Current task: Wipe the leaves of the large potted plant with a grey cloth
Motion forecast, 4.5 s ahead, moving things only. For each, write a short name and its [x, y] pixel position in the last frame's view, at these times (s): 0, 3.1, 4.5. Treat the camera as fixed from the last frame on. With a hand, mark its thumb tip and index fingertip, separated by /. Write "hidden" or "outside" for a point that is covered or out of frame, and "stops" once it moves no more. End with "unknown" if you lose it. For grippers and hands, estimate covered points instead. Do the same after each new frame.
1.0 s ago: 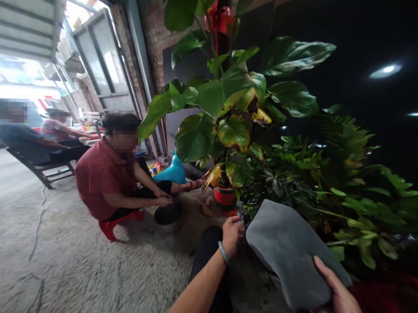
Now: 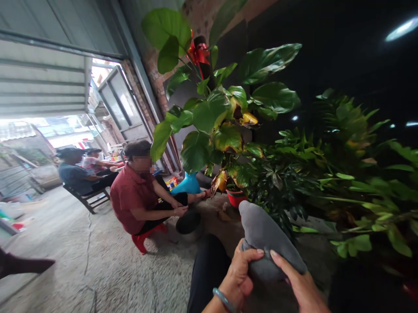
grey cloth: [268, 241] [307, 225] [259, 186]
left hand: [261, 255]/[255, 244] [289, 217]/[291, 206] [255, 195]/[253, 192]
right hand: [274, 249]/[272, 248] [294, 221]/[295, 226] [294, 227]/[301, 226]

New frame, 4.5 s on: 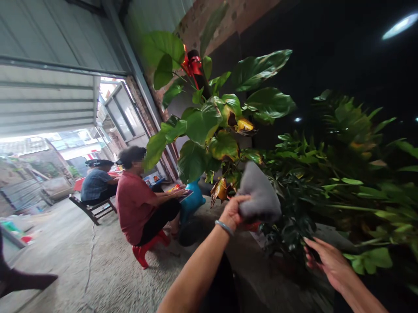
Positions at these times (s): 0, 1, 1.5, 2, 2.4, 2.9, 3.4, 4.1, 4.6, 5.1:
grey cloth: [259, 195] [241, 170] [245, 181] [257, 219] [272, 229] [297, 191] [300, 196] [261, 213] [262, 199] [252, 182]
left hand: [255, 204]/[253, 201] [235, 181]/[234, 178] [237, 191]/[238, 186] [243, 219]/[248, 208] [262, 225]/[261, 220] [280, 198]/[281, 191] [282, 206]/[286, 196] [254, 211]/[253, 207] [257, 204]/[255, 199] [246, 189]/[245, 188]

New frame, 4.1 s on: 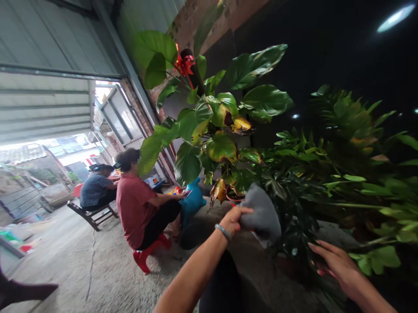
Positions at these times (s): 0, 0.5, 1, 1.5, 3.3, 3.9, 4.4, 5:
grey cloth: [262, 215] [262, 200] [251, 183] [245, 173] [257, 191] [265, 197] [252, 184] [257, 198]
left hand: [254, 213]/[253, 208] [257, 206]/[255, 201] [246, 190]/[244, 189] [240, 185]/[239, 182] [252, 198]/[250, 196] [259, 206]/[258, 202] [248, 194]/[246, 191] [253, 197]/[250, 197]

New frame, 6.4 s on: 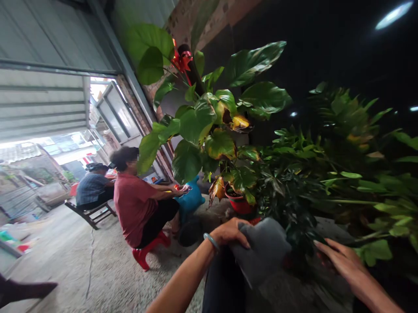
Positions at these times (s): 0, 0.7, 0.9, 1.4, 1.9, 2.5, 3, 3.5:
grey cloth: [263, 250] [278, 258] [271, 196] [292, 232] [292, 254] [279, 244] [287, 262] [289, 264]
left hand: [250, 250]/[254, 234] [257, 252]/[263, 238] [261, 206]/[263, 195] [271, 227]/[276, 219] [268, 245]/[273, 232] [264, 245]/[265, 228] [274, 264]/[271, 246] [275, 268]/[273, 250]
right hand: [314, 240]/[319, 244] [311, 247]/[319, 254] [307, 245]/[310, 249] [310, 250]/[323, 260] [308, 257]/[318, 266] [308, 246]/[317, 256] [310, 249]/[319, 259] [310, 252]/[317, 259]

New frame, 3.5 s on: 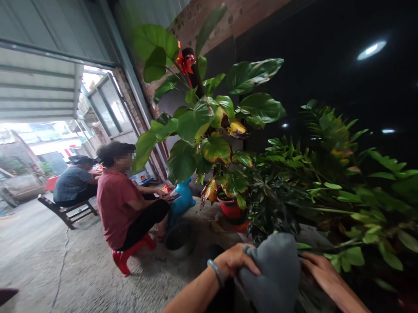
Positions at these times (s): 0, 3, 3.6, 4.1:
grey cloth: [274, 270] hidden [289, 201] [272, 200]
left hand: [262, 273]/[261, 255] [272, 239]/[270, 241] [250, 232]/[248, 236] [251, 237]/[249, 240]

